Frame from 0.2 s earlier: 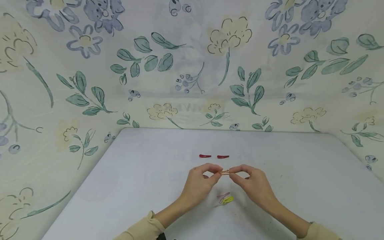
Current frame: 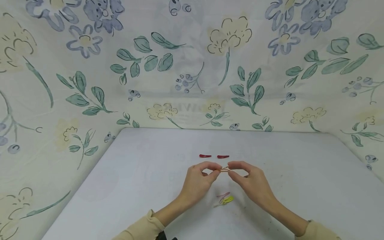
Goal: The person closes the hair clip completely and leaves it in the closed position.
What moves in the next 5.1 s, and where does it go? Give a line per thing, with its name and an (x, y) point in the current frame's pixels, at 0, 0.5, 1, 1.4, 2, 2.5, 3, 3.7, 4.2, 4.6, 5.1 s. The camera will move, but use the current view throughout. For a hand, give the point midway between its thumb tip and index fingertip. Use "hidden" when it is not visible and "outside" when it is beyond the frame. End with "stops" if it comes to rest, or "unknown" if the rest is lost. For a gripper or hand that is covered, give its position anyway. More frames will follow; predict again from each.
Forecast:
orange hair clip: (224, 170) (220, 163) (218, 158) (219, 157) (220, 163) (220, 165) (220, 164) (219, 166) (215, 161) (214, 151) (210, 150)
left hand: (211, 169) (207, 163) (204, 158) (205, 157) (206, 162) (206, 164) (205, 163) (205, 164) (202, 159) (201, 150) (198, 150)
right hand: (217, 168) (214, 163) (212, 159) (212, 157) (214, 163) (214, 164) (214, 164) (214, 165) (210, 161) (208, 152) (204, 150)

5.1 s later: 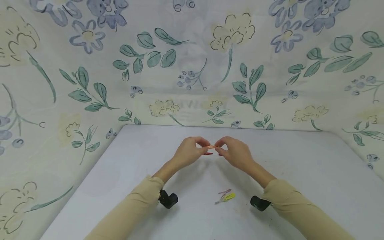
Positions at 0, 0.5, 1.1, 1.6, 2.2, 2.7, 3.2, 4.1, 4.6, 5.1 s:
orange hair clip: (212, 147) (208, 152) (207, 155) stops
left hand: (199, 147) (196, 151) (195, 155) (196, 156) (194, 156) (194, 157) (195, 158) (195, 159) (200, 165) (207, 181)
right hand: (206, 148) (202, 153) (200, 155) (201, 155) (201, 156) (201, 157) (203, 156) (211, 157) (217, 166) (219, 182)

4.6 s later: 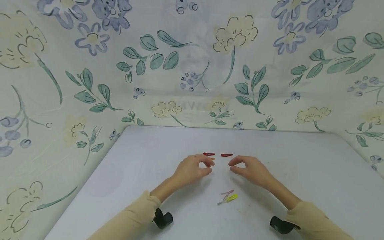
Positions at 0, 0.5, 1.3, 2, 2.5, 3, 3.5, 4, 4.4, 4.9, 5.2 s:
pink hair clip: (227, 192) (227, 192) (227, 192) (228, 193) (227, 193) (226, 192) (226, 190) (225, 187) (224, 180) (225, 171) (225, 164)
left hand: (202, 166) (210, 182) (215, 192) (213, 193) (212, 193) (211, 191) (211, 188) (211, 185) (211, 179) (212, 169) (211, 163)
right hand: (220, 166) (221, 182) (222, 190) (221, 192) (221, 192) (220, 192) (220, 191) (219, 187) (218, 181) (219, 171) (218, 164)

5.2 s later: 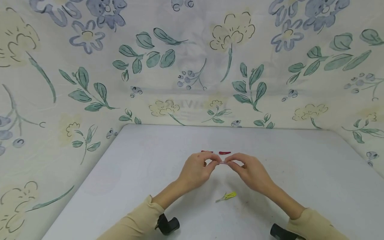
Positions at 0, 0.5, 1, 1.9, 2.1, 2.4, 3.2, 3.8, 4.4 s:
pink hair clip: (223, 163) (221, 157) (221, 157) (221, 159) (221, 158) (221, 158) (222, 159) (223, 156) (225, 153)
left hand: (209, 162) (207, 156) (209, 155) (207, 157) (208, 157) (207, 156) (208, 158) (211, 154) (212, 150)
right hand: (216, 162) (214, 157) (214, 156) (212, 158) (214, 157) (214, 157) (215, 157) (218, 154) (219, 150)

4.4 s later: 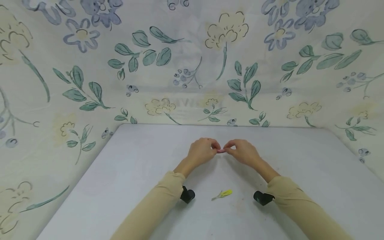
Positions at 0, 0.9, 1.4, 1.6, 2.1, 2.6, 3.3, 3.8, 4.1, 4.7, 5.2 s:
left hand: (208, 149) (207, 154) (207, 155) (207, 155) (208, 155) (207, 154) (206, 158) (205, 170) (201, 180) (202, 195) (202, 197)
right hand: (215, 149) (215, 153) (215, 155) (215, 155) (217, 154) (217, 153) (221, 157) (214, 173) (212, 183) (210, 193) (211, 196)

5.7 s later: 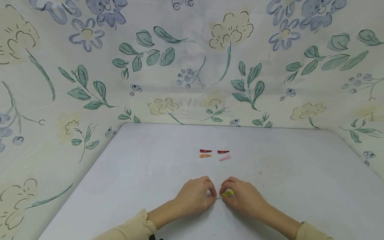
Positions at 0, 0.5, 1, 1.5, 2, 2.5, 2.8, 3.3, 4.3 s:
pale gray hair clip: (218, 197) (217, 194) (216, 185) (217, 168) (217, 146) (217, 145) (215, 145) (217, 148) (216, 149)
left hand: (204, 197) (203, 192) (202, 183) (203, 167) (205, 146) (205, 144) (203, 145) (204, 147) (204, 148)
right hand: (213, 196) (212, 193) (209, 187) (212, 170) (212, 148) (211, 144) (209, 146) (211, 147) (211, 148)

